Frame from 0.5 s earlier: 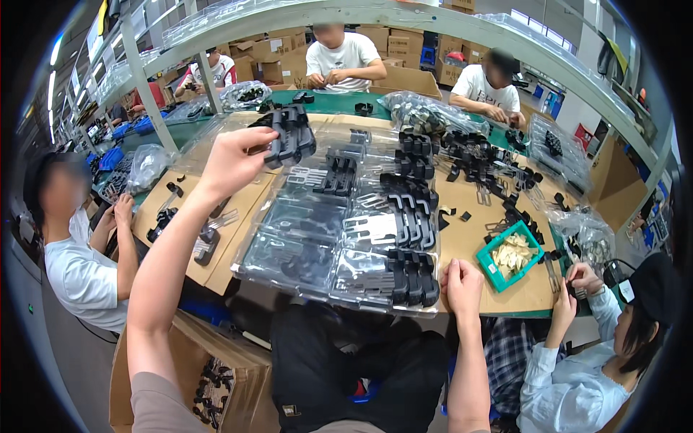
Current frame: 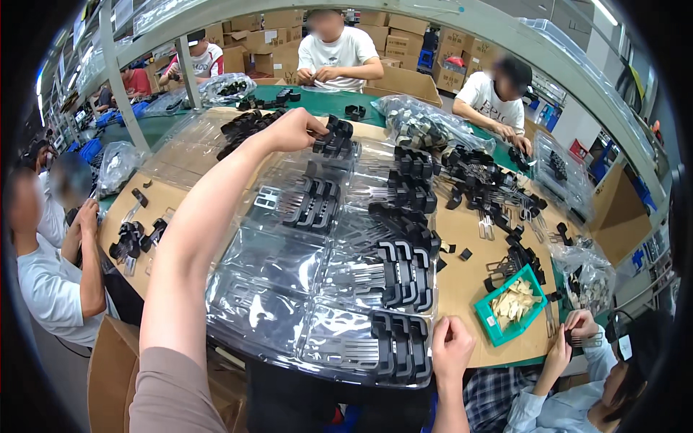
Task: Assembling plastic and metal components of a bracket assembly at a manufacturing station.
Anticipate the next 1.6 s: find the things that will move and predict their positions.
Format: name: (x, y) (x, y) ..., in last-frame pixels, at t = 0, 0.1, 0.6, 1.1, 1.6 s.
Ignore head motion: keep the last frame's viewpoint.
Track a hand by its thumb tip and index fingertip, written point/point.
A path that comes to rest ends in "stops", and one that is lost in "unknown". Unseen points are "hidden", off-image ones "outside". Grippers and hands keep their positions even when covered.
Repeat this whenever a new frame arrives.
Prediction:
left hand: (307, 139)/(323, 129) (311, 143)/(328, 134) (301, 146)/(315, 142) (279, 207)/(291, 192) (283, 205)/(295, 190)

